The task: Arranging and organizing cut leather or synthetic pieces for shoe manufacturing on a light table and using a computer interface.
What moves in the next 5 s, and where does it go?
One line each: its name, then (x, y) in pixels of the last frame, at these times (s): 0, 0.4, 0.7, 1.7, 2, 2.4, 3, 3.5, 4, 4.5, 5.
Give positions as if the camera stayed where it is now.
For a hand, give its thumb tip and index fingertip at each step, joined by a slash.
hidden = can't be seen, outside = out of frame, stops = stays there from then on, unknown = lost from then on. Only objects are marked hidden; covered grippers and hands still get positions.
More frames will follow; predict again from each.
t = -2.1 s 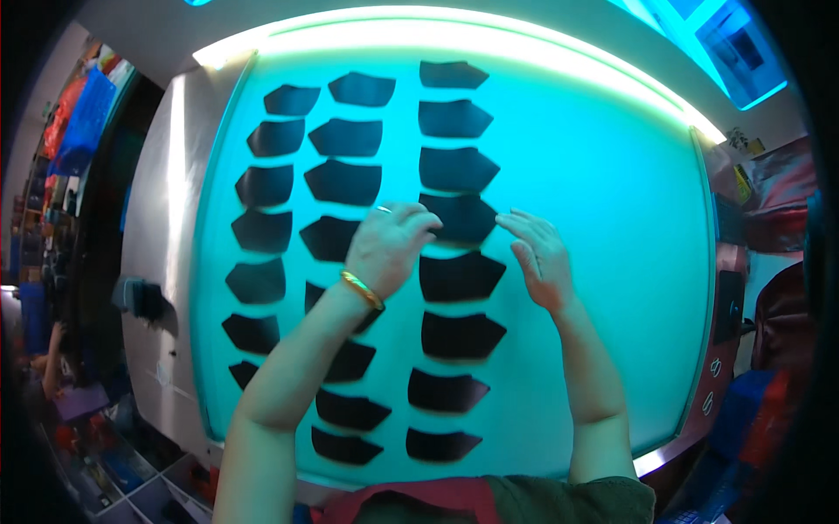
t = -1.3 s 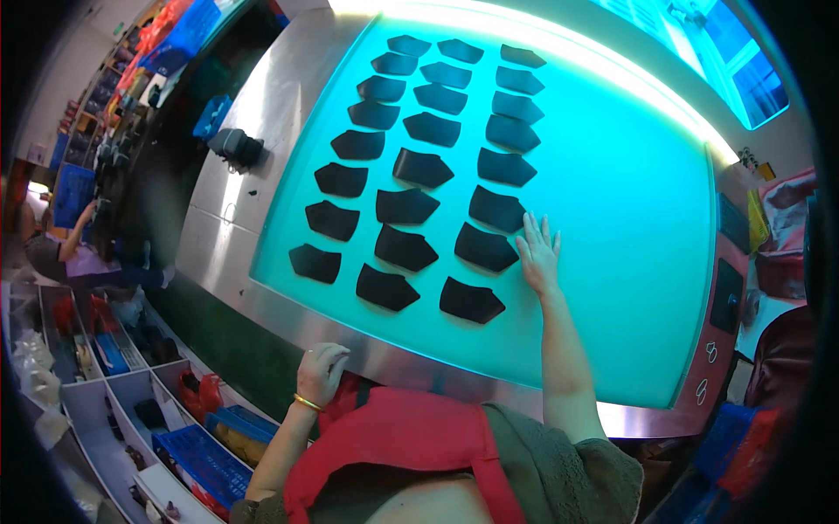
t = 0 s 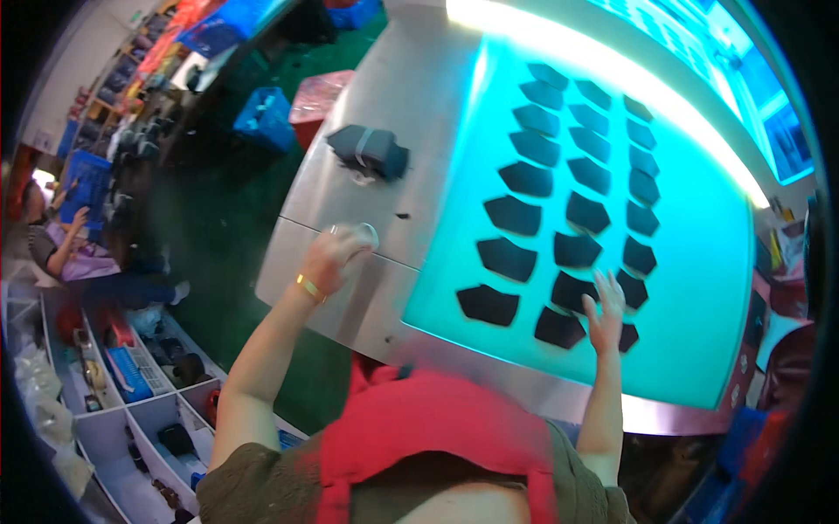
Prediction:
stack of black leather pieces: (368, 151) (378, 163) (366, 169) (366, 390) (363, 379) (335, 315) (447, 340) (609, 400) (693, 376) (705, 341) (680, 359)
smaller stack of black leather pieces: hidden hidden hidden hidden hidden hidden hidden (638, 435) (718, 390) (730, 388) (730, 388)
white rubber band: (363, 148) hidden hidden (364, 404) (331, 211) (318, 226) stops
left hand: (365, 251)/(367, 242) (352, 181)/(381, 139) (342, 190)/(346, 148) (374, 444)/(390, 390) (360, 421)/(365, 367) (364, 362)/(319, 299) (423, 325)/(443, 321) (617, 392)/(617, 394) (704, 370)/(698, 368) (712, 354)/(703, 334) (677, 363)/(685, 346)
right hand: (584, 298)/(594, 273) (546, 318)/(551, 304) (487, 307)/(486, 300) (397, 403)/(413, 385) (329, 237)/(350, 248) (353, 322)/(340, 291) (466, 349)/(464, 323) (647, 433)/(646, 425) (726, 386)/(724, 382) (699, 366)/(707, 345) (677, 369)/(686, 345)

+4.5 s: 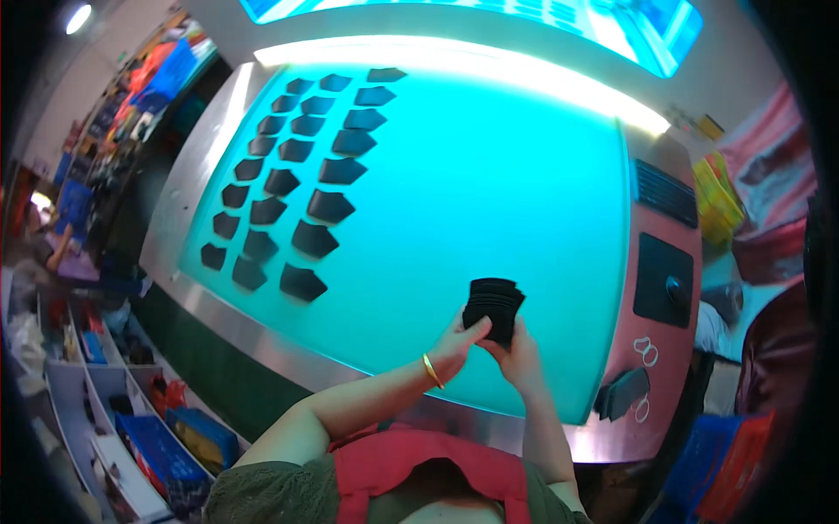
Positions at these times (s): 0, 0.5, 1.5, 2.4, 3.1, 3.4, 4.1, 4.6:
stack of black leather pieces: (493, 309) (464, 336) (461, 105) (392, 303) (385, 305) (429, 280) (512, 121) (491, 238)
left hand: (484, 324)/(478, 297) (455, 343)/(457, 316) (462, 115)/(454, 83) (396, 317)/(395, 270) (377, 325)/(379, 302) (401, 326)/(406, 286) (380, 324)/(394, 308) (382, 325)/(398, 303)
right hand: (482, 347)/(500, 316) (457, 351)/(468, 317) (462, 86)/(468, 89) (395, 292)/(403, 267) (393, 320)/(392, 307) (443, 278)/(445, 265) (495, 127)/(507, 115) (469, 250)/(491, 220)

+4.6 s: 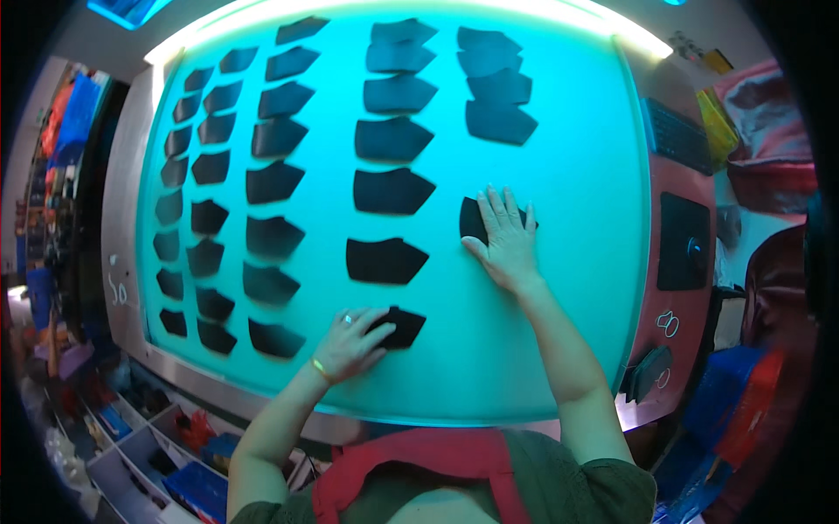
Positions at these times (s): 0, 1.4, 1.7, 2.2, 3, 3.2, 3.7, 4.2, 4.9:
black leather piece: (396, 327) (379, 366) stops
black leather piece: (499, 88) (499, 88) (499, 88) (499, 88) (499, 88) (499, 88) (496, 99) (493, 108) (493, 108)
black leather piece: (501, 122) (501, 122) (501, 122) (501, 122) (505, 155) (503, 154) (497, 156) stops
left hand: (381, 354)/(392, 329) (382, 127)/(384, 114) (410, 117)/(404, 97) (410, 167)/(411, 137) (484, 179)/(490, 159) (480, 178)/(487, 160) (475, 176)/(484, 158) (384, 189)/(382, 169) (381, 235)/(379, 216)
right hand: (463, 241)/(483, 195) (419, 119)/(420, 114) (407, 85)/(407, 67) (488, 94)/(493, 70) (485, 44)/(487, 34) (480, 90)/(484, 71) unknown

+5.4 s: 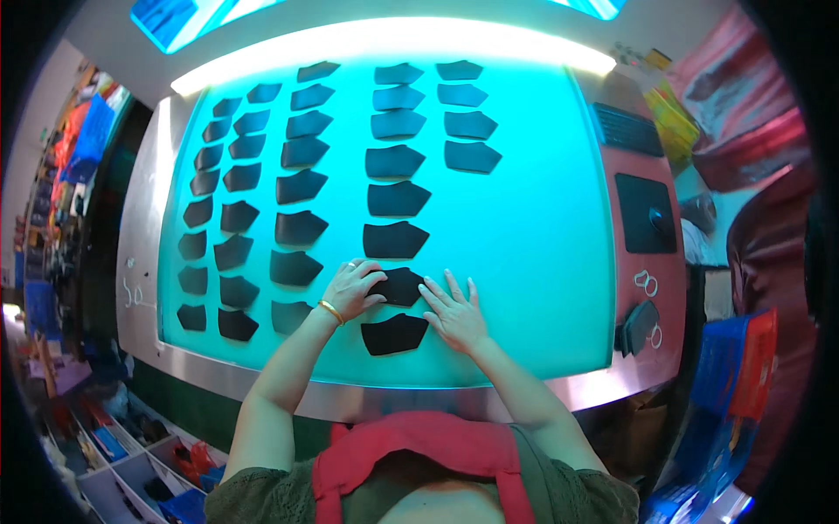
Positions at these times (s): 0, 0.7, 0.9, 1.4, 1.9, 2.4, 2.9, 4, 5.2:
smaller stack of black leather pieces: (637, 327) (637, 327) (637, 327) (637, 327) (637, 332) (595, 318) (592, 322) (564, 320) (521, 99)
left hand: (382, 301)/(385, 280) (405, 142)/(403, 130) (408, 148)/(404, 136) (516, 268)/(522, 262) (612, 340)/(611, 325) (589, 323)/(584, 313) (580, 332)/(579, 299) (539, 326)/(539, 318) (525, 110)/(512, 76)
right hand: (427, 312)/(426, 284) (586, 331)/(576, 325) (604, 329)/(596, 322) (651, 329)/(656, 325) (623, 335)/(623, 328) (607, 347)/(610, 331) (602, 329)/(599, 325) (560, 318)/(567, 287) (519, 86)/(516, 80)

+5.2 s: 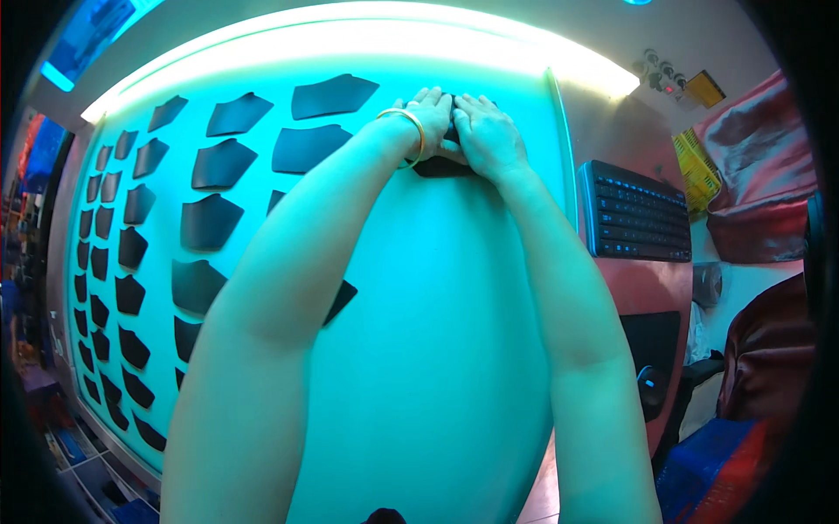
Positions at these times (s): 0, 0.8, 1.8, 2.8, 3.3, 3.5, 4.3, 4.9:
smaller stack of black leather pieces: (447, 147) (429, 499) (309, 441) (352, 503) hidden hidden hidden hidden
black leather piece: hidden hidden (297, 396) (297, 396) (297, 396) (297, 396) (307, 419) (302, 418)
black leather piece: hidden hidden hidden (304, 442) (307, 477) (306, 508) stops
black leather piece: hidden (422, 482) (426, 500) (426, 500) (426, 500) (412, 501) (425, 505) (425, 505)
left hand: (458, 164)/(445, 99) (424, 508)/(430, 480) (315, 458)/(304, 419) (342, 508)/(328, 479) (327, 479)/(320, 469) (326, 467)/(320, 456) (303, 352)/(300, 339) (326, 462)/(325, 458)
right hand: (452, 118)/(454, 106) (435, 505)/(440, 484) (320, 453)/(314, 416) (360, 501)/(368, 488) (451, 501)/(458, 490) (408, 483)/(413, 478) (349, 440)/(350, 425) (464, 333)/(476, 299)

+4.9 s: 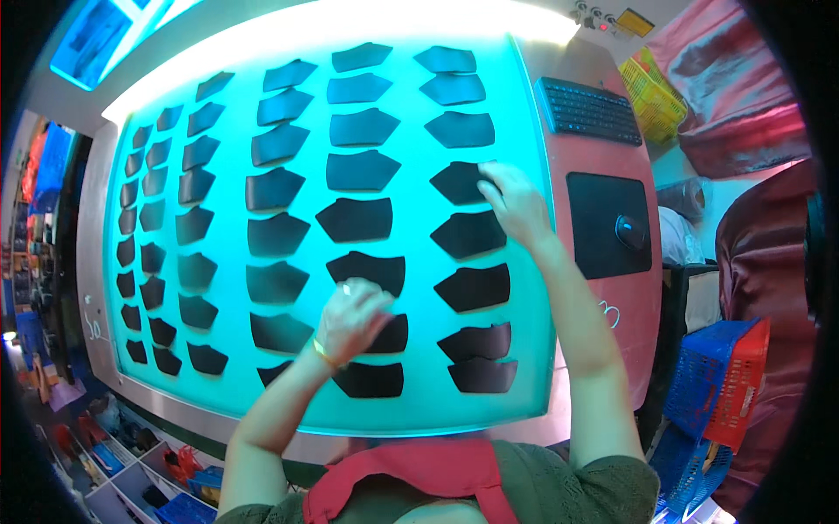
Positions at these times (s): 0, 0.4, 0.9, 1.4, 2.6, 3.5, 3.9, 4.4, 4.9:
black leather piece: (482, 376) (482, 376) (479, 373) (475, 371) (458, 370) stops
black computer mouse: (629, 232) (629, 232) (629, 232) (629, 232) (606, 228) (606, 215) stops
left hand: (389, 317)/(389, 307) (392, 427)/(392, 423) (399, 435)/(400, 430) (467, 348)/(475, 340) (373, 400)/(344, 409) (374, 399)/(345, 408) unknown
right hand: (481, 189)/(485, 168) (438, 101)/(459, 83) (490, 380)/(494, 355) (485, 389)/(476, 374) (598, 236)/(615, 205) (596, 225)/(611, 201) (597, 226)/(612, 201) (601, 216)/(612, 195) (603, 219)/(620, 194)

